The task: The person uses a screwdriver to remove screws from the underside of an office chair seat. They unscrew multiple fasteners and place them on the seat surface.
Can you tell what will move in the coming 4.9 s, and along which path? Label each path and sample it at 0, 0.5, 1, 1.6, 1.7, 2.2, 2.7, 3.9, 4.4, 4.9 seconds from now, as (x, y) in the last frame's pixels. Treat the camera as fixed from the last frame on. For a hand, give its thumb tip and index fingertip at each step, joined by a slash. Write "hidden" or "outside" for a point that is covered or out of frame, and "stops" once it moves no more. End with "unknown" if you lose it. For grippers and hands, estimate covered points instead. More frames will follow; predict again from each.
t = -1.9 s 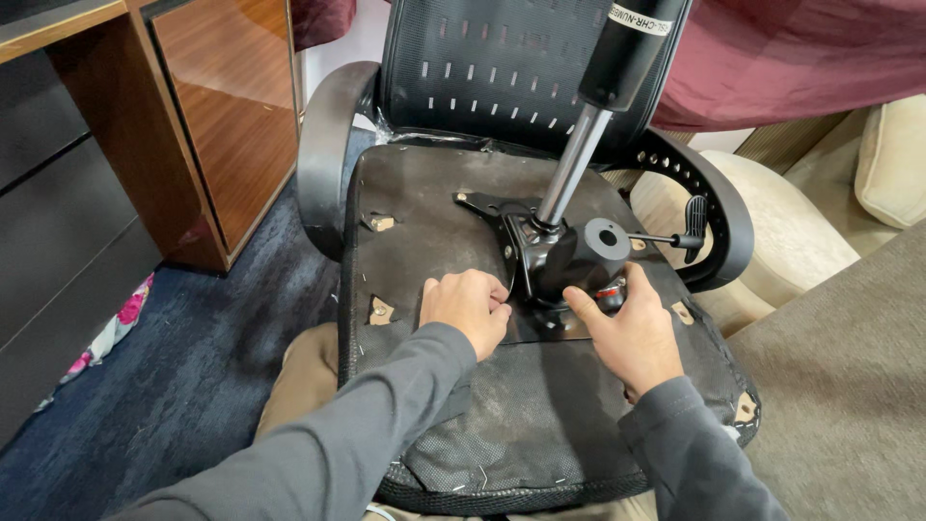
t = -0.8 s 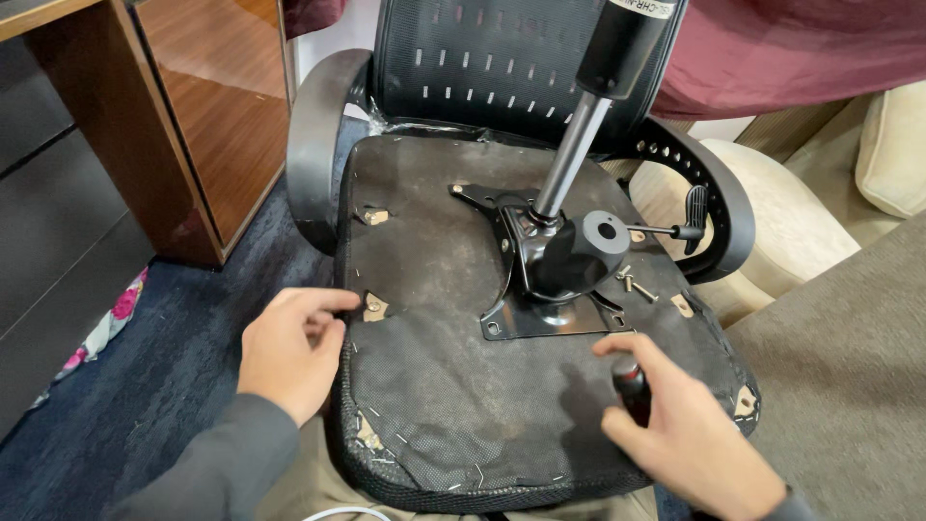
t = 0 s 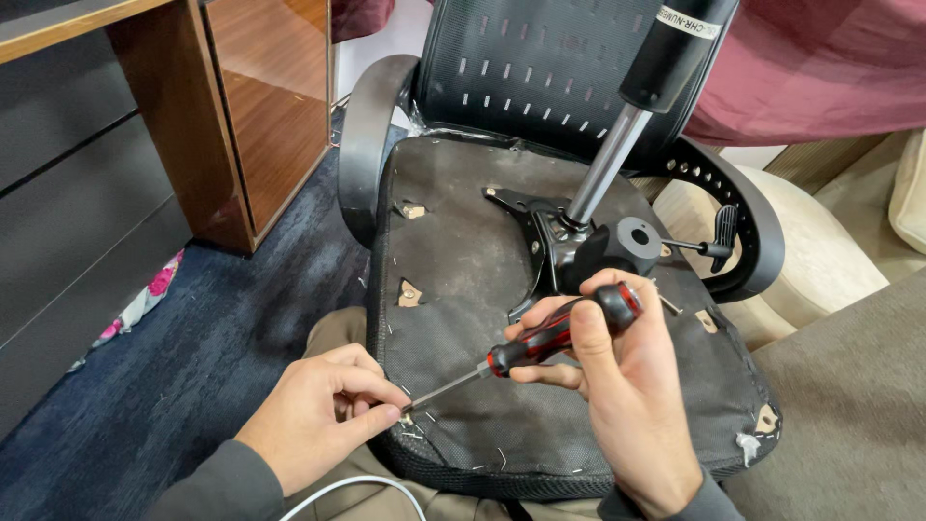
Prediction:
red and black screwdriver: (532, 344) (525, 346) (512, 341) (500, 335) (498, 336) (508, 327) (500, 326) (499, 329) (492, 324) (487, 318)
left hand: (394, 414)/(407, 398) (396, 412)/(411, 400) (444, 395)/(459, 382) (444, 393)/(453, 377) (448, 391)/(460, 375) outside (391, 468)/(374, 479) outside/(450, 517) (355, 453)/(338, 453) outside
right hand: (587, 303)/(587, 288) (563, 311)/(570, 292) (523, 344)/(534, 286) (508, 331)/(521, 272) (503, 335)/(515, 275) (525, 314)/(543, 255) (522, 307)/(537, 254) (519, 298)/(531, 255) (512, 280)/(526, 242) (505, 286)/(521, 238)

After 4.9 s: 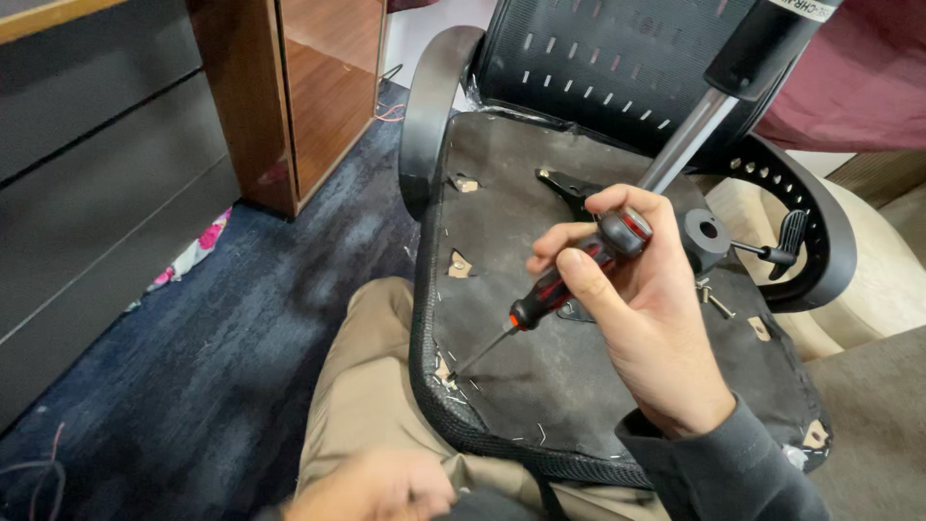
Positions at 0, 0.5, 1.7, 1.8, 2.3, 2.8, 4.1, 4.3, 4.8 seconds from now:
red and black screwdriver: (550, 292) (531, 286) (532, 285) (534, 284) (532, 280) (542, 285) (553, 299) (559, 304) (557, 295)
left hand: (432, 500)/(422, 491) (462, 465)/(468, 465) (522, 520)/(527, 510) outside (415, 425)/(391, 431) (343, 371)/(336, 365) (451, 370)/(479, 362) (457, 372)/(484, 362) (459, 372)/(483, 359)
right hand: (573, 261)/(594, 213) (540, 246)/(544, 202) (546, 255)/(552, 209) (549, 257)/(552, 208) (536, 255)/(546, 219) (545, 249)/(548, 233) (568, 294)/(582, 239) (556, 284)/(582, 244) (563, 288)/(595, 225)

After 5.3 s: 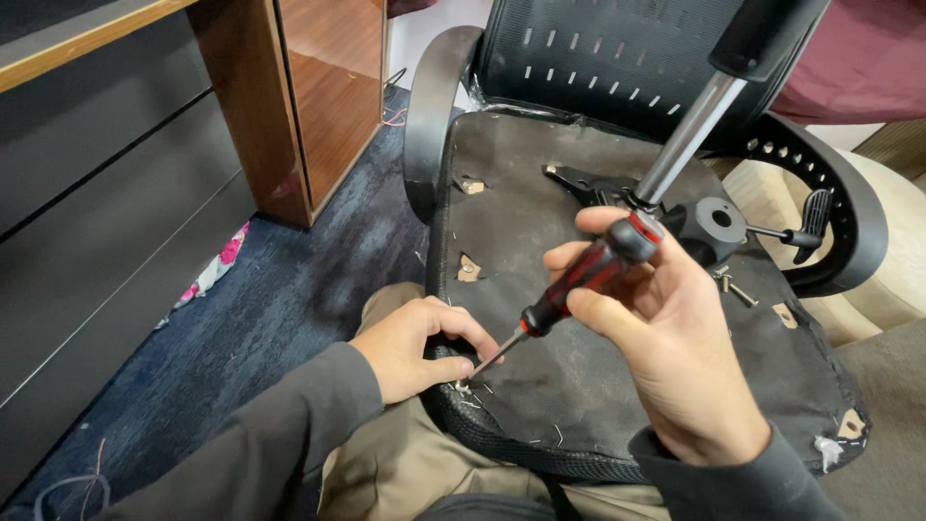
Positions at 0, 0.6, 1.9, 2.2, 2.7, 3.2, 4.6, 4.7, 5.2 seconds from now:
right hand: (572, 299)/(585, 226) (551, 294)/(559, 248) (561, 329)/(565, 271) (562, 307)/(578, 273) (554, 331)/(577, 262) (558, 305)/(575, 270) (565, 314)/(586, 262) (573, 312)/(589, 268) (561, 311)/(575, 278)

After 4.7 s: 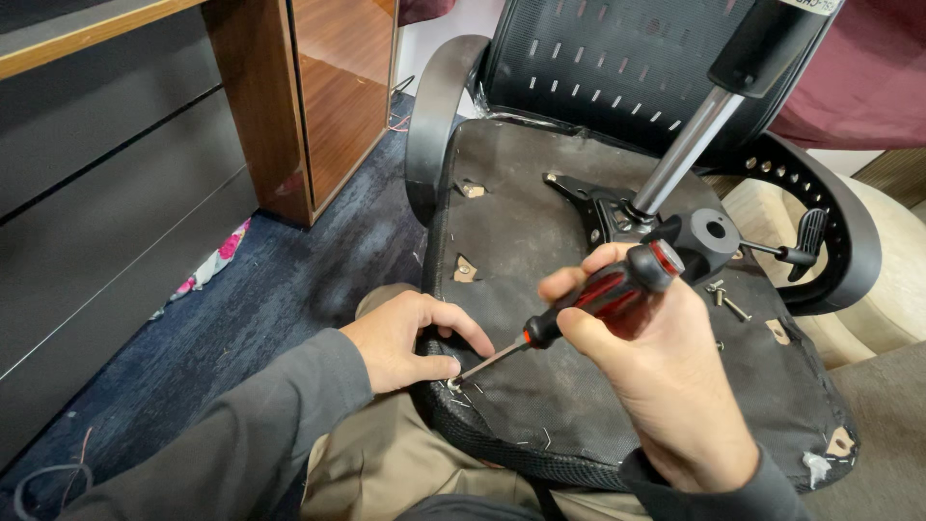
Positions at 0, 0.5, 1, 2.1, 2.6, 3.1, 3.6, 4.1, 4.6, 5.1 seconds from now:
right hand: (566, 316)/(584, 274) (555, 315)/(570, 284) (566, 322)/(585, 270) (548, 320)/(572, 259) (546, 302)/(564, 271) (554, 320)/(575, 257) (556, 311)/(574, 274) (564, 314)/(582, 256) (579, 300)/(602, 260) (574, 302)/(602, 258)

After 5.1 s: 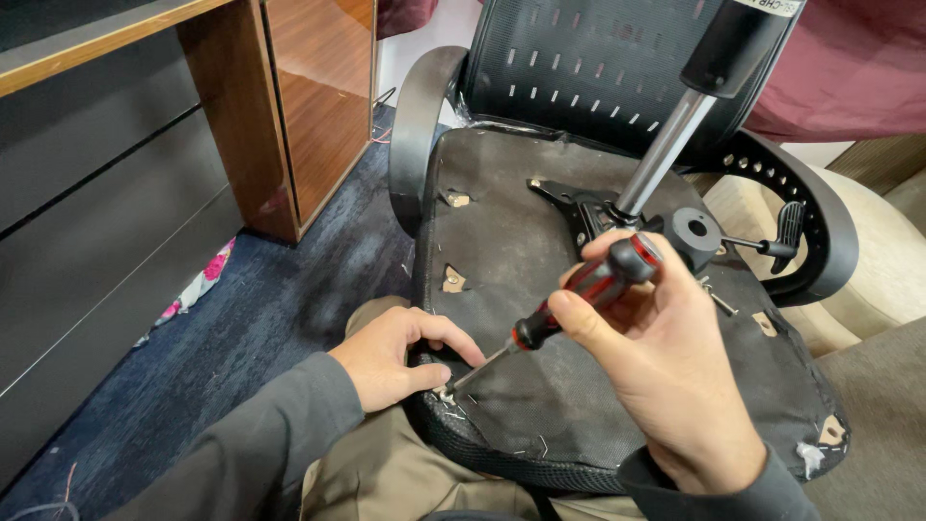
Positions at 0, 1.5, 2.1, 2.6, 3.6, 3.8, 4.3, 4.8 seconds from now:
right hand: (561, 308)/(587, 262) (580, 339)/(587, 288) (553, 319)/(552, 263) (534, 328)/(565, 291) (552, 346)/(557, 284) (545, 318)/(574, 277) (551, 342)/(546, 280) (546, 335)/(570, 300)

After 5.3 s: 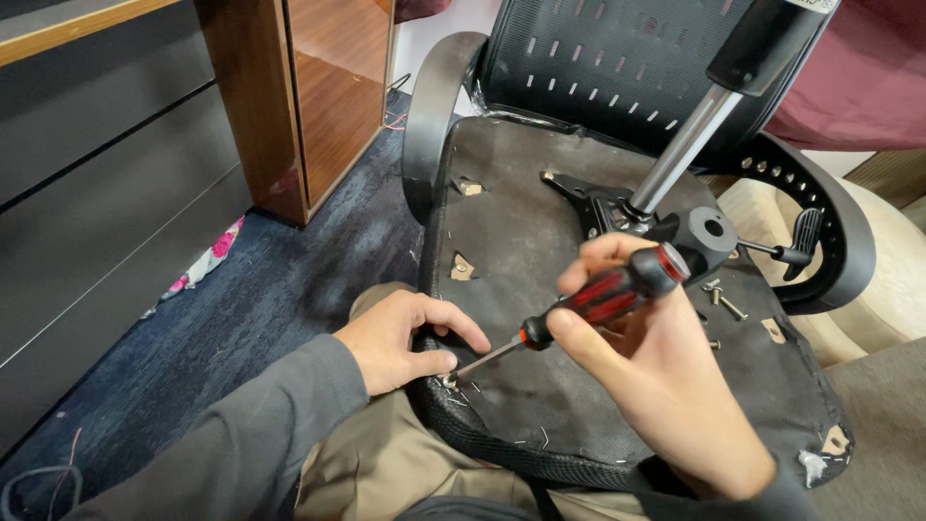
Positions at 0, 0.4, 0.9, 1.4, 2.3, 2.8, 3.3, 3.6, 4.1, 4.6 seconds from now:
red and black screwdriver: (564, 317) (566, 327) (566, 329) (568, 338) (574, 337) (568, 331) (568, 330) (566, 334) (563, 341) (545, 315)
right hand: (564, 324)/(590, 261) (573, 337)/(596, 257) (568, 356)/(573, 301) (552, 356)/(575, 313) (569, 361)/(585, 269) (559, 340)/(571, 295) (537, 328)/(567, 286) (541, 331)/(571, 299) (523, 350)/(548, 282) (551, 344)/(547, 291)

